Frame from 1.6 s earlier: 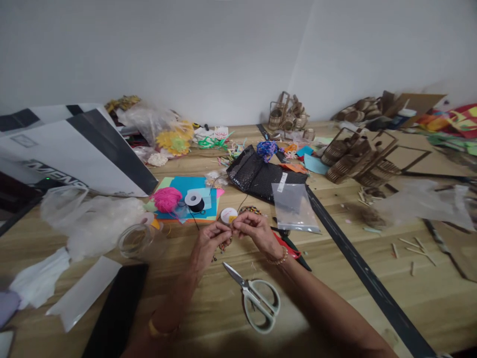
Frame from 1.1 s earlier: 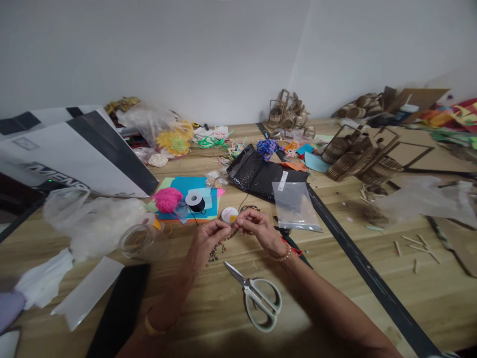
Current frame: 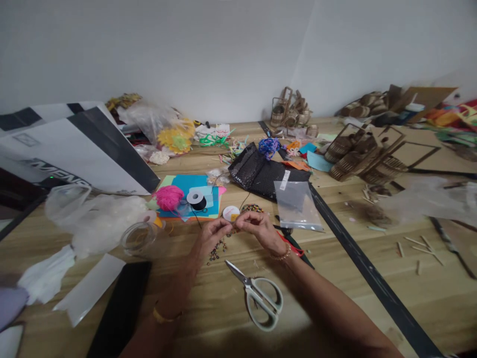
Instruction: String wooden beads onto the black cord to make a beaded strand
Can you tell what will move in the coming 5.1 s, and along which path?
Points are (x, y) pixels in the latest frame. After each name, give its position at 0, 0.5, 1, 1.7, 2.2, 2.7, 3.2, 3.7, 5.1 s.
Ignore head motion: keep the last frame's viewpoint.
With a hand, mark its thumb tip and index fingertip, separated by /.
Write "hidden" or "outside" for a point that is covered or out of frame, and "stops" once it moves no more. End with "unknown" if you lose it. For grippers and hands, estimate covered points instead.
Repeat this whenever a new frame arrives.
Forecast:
cord strung with wooden beads: (230, 233) (230, 239) (226, 238) (227, 240) (227, 239) (225, 241) (228, 241) stops
left hand: (234, 228)/(233, 230) (236, 233)/(233, 231) (231, 230)/(229, 234) (232, 234)/(229, 239) (232, 234)/(228, 237) (232, 243)/(229, 245) (231, 240)/(231, 239) (232, 240)/(234, 236) (235, 238)/(233, 241)
right hand: (237, 225)/(238, 227) (238, 223)/(239, 225) (236, 225)/(238, 228) (235, 227)/(237, 230) (233, 231)/(235, 235) (232, 237)/(232, 241) (233, 231)/(236, 235) stops

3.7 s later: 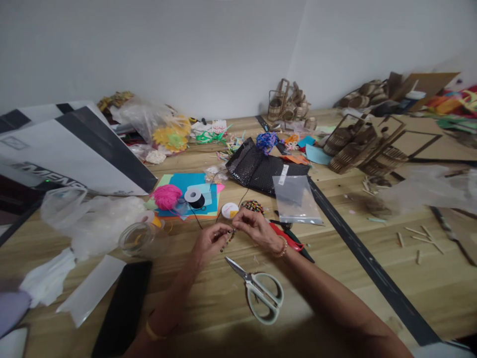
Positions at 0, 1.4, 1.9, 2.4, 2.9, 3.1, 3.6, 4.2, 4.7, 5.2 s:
cord strung with wooden beads: (230, 238) (230, 239) (228, 238) (210, 230) (196, 237) (201, 243) (209, 254) (210, 251) (214, 253) (219, 244)
left hand: (231, 237)/(233, 233) (234, 235)/(232, 237) (233, 233)/(231, 239) (213, 223)/(212, 229) (195, 227)/(194, 230) (202, 237)/(202, 243) (211, 248)/(211, 254) (214, 245)/(213, 251) (215, 246)/(218, 248) (219, 250)/(220, 246)
right hand: (233, 224)/(236, 227) (233, 226)/(234, 229) (231, 229)/(232, 232) (238, 221)/(237, 223) (242, 216)/(239, 218) (243, 215)/(241, 213) (209, 247)/(207, 245) (210, 242)/(211, 245) (210, 240)/(213, 243) (225, 220)/(228, 222)

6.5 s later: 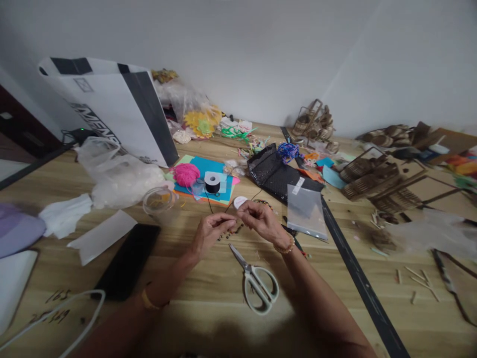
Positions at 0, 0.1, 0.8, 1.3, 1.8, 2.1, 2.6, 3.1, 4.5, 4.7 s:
cord strung with wooden beads: (234, 231) (234, 231) (227, 231) (226, 231) (226, 233) (229, 231) (226, 230) (223, 228) stops
left hand: (235, 222)/(235, 222) (233, 222)/(234, 221) (233, 228)/(236, 227) (231, 226)/(235, 228) (230, 226)/(232, 232) (227, 227)/(230, 233) (228, 223)/(232, 223) (225, 217)/(227, 218) (225, 219)/(223, 223) (225, 219)/(222, 222)
right hand: (238, 214)/(240, 219) (238, 214)/(240, 219) (234, 217)/(236, 224) (234, 218)/(235, 223) (231, 217)/(234, 224) (229, 217)/(232, 224) (231, 214)/(234, 220) (226, 220)/(227, 226) stops

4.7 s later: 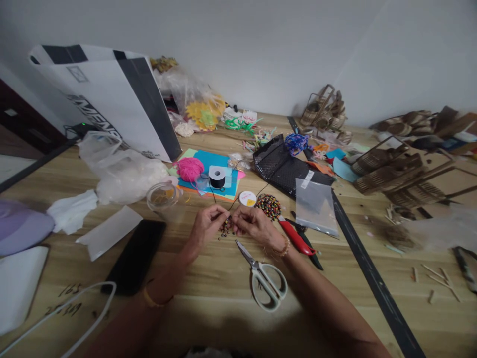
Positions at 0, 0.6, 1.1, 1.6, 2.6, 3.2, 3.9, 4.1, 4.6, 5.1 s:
cord strung with wooden beads: (227, 224) (228, 219) (231, 218) (235, 221) (230, 226) (233, 217) (233, 220) (236, 220) stops
left hand: (231, 215)/(228, 219) (230, 211)/(226, 214) (231, 214)/(230, 217) (230, 222)/(236, 223) (237, 225)/(241, 228) (233, 224)/(239, 226) (233, 220)/(235, 224) stops
right hand: (231, 219)/(232, 226) (230, 220)/(233, 226) (234, 218)/(236, 222) (237, 215)/(232, 209) (238, 216)/(234, 219) (240, 211)/(239, 215) (240, 210)/(242, 214) (239, 212)/(239, 215) (239, 216)/(239, 217) (245, 212)/(245, 214)

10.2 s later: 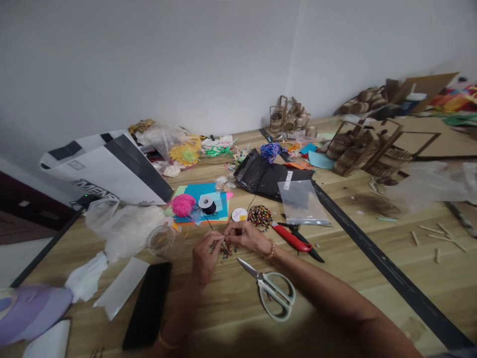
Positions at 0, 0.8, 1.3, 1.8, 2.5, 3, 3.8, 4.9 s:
right hand: (225, 240)/(224, 242) (225, 240)/(227, 241) (224, 240)/(227, 242) (224, 236)/(227, 238) (229, 234)/(230, 237) (232, 233)/(232, 237) (228, 237)/(228, 242) (226, 242)/(226, 241)

